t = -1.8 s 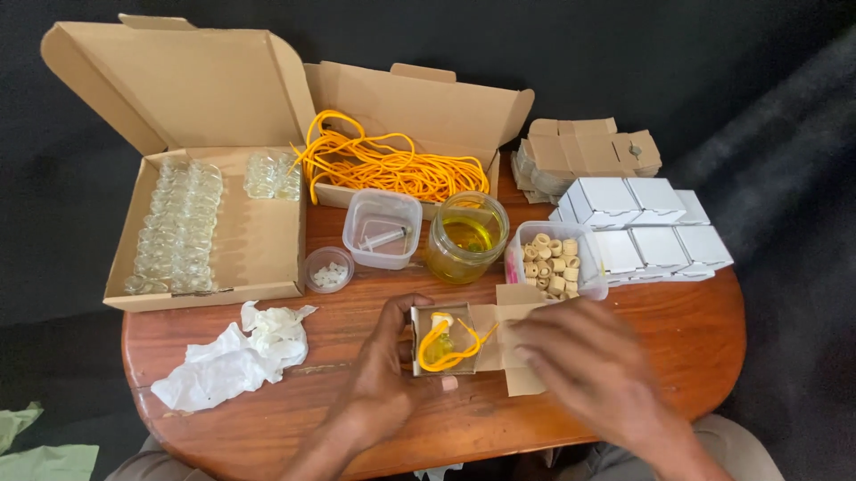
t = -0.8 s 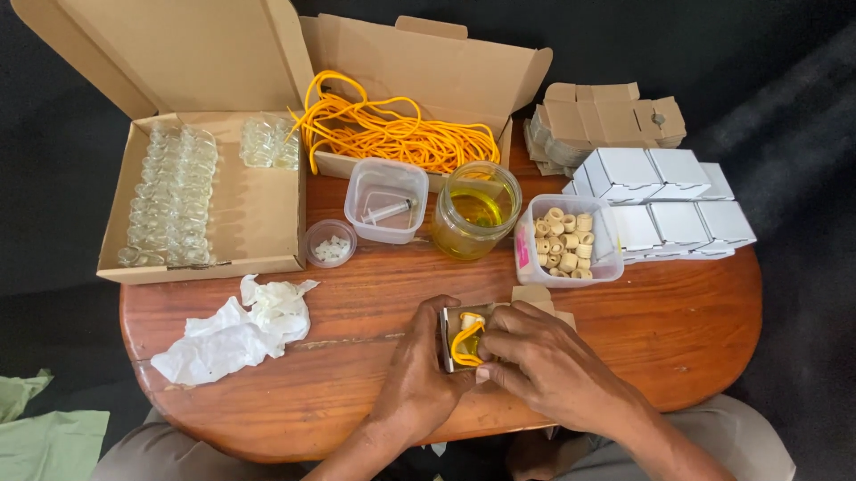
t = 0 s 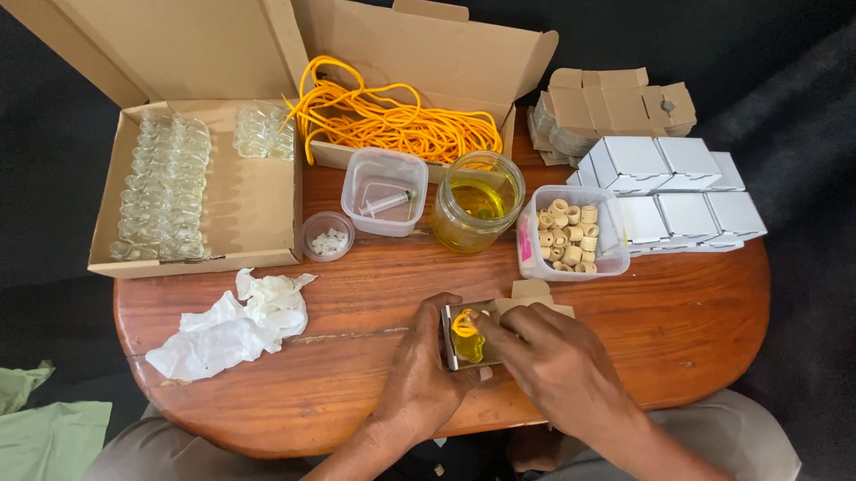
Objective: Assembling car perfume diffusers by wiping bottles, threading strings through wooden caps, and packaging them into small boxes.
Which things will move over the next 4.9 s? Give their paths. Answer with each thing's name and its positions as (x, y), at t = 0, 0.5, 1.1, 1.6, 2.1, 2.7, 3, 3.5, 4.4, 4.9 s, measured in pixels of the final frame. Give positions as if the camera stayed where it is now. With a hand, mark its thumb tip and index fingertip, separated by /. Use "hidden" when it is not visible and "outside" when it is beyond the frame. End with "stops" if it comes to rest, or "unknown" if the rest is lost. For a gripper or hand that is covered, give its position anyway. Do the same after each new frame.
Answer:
small white cardboard box: (473, 335) (472, 339) (480, 343) (471, 339) (472, 335) (447, 316) (453, 323) (453, 327) (442, 317) (472, 338)
perfume bottle with orange cord: (468, 339) (465, 340) (477, 335) (466, 334) (467, 336) (444, 319) (453, 324) (459, 330) (439, 318) (462, 338)
left hand: (491, 374)/(456, 302) (482, 371)/(465, 308) (473, 339)/(476, 313) (461, 343)/(458, 312) (459, 333)/(451, 307) (428, 314)/(416, 280) (441, 323)/(430, 294) (443, 323)/(433, 296) (440, 320)/(414, 285) (464, 346)/(444, 304)
right hand: (505, 341)/(479, 319) (487, 344)/(466, 325) (492, 345)/(474, 321) (481, 355)/(480, 360) (513, 342)/(484, 343) (589, 295)/(589, 277) (498, 352)/(486, 328) (470, 373)/(484, 340) (602, 301)/(587, 301) (506, 395)/(516, 280)

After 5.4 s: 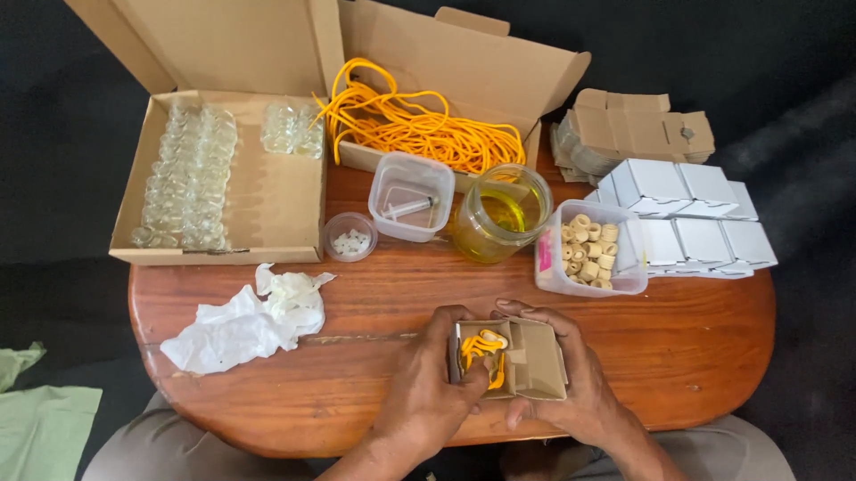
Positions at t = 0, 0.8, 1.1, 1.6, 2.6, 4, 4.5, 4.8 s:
small white cardboard box: (495, 358) (497, 364) (498, 367) (500, 365) (495, 366) (490, 351) (499, 354) (518, 356)
perfume bottle with orange cord: (484, 357) (487, 362) (488, 363) (505, 365) (504, 373) hidden hidden hidden
left hand: (485, 360)/(475, 325) (486, 367)/(479, 323) (486, 367)/(482, 326) (496, 357)/(487, 320) (478, 355)/(494, 316) (504, 354)/(501, 304) (478, 341)/(491, 303) (489, 363)/(493, 306)
right hand: (504, 425)/(526, 314) (499, 432)/(520, 325) (503, 445)/(517, 326) (494, 430)/(505, 323) (486, 424)/(495, 344) (472, 377)/(498, 304) (472, 372)/(501, 324) (506, 385)/(522, 323)

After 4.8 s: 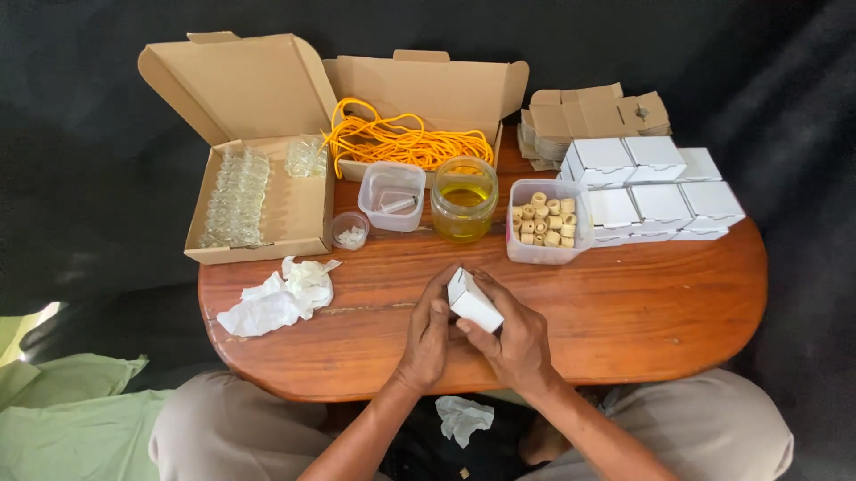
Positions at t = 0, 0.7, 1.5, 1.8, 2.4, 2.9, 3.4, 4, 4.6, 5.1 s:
small white cardboard box: (473, 301) (480, 296) (478, 304) (478, 296) (475, 297) (463, 293) (617, 301) (688, 250) (768, 155) (728, 152)
left hand: (441, 300)/(457, 267) (457, 295)/(462, 285) (455, 290)/(469, 290) (468, 299)/(462, 283) (455, 296)/(456, 277) (458, 313)/(437, 284) (465, 308)/(473, 304) (675, 250)/(712, 208) (763, 154)/(735, 139) (702, 126)/(718, 108)
right hand: (462, 322)/(479, 276) (496, 293)/(498, 295) (501, 280)/(488, 264) (502, 278)/(497, 253) (488, 283)/(483, 261) (474, 299)/(489, 266) (656, 281)/(649, 266) (720, 223)/(695, 220) (781, 162)/(781, 140) (768, 122)/(738, 125)

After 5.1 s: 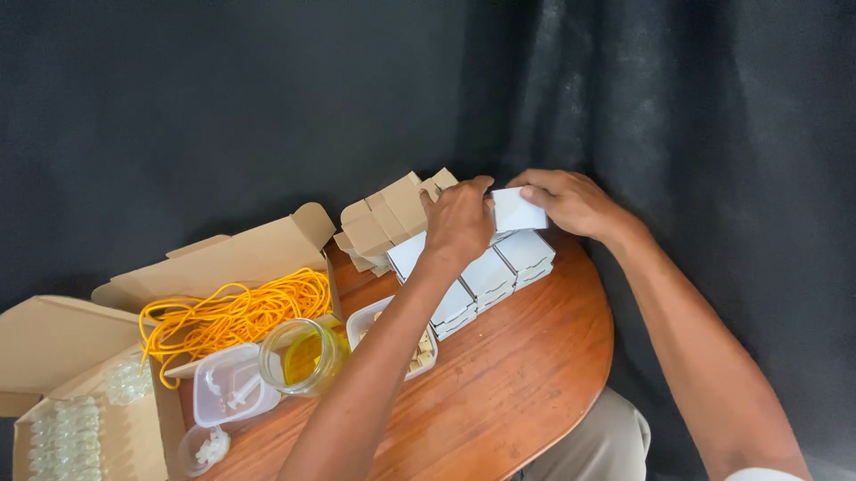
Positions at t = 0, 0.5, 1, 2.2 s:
small white cardboard box: (518, 211) (502, 217) (500, 218) (495, 224)
left hand: (483, 204)/(490, 181) (489, 218)/(489, 204) (480, 217)/(490, 202) (386, 450)/(394, 448)
right hand: (525, 189)/(509, 192) (494, 185)/(489, 198) (495, 181)/(511, 208) (474, 373)/(468, 379)

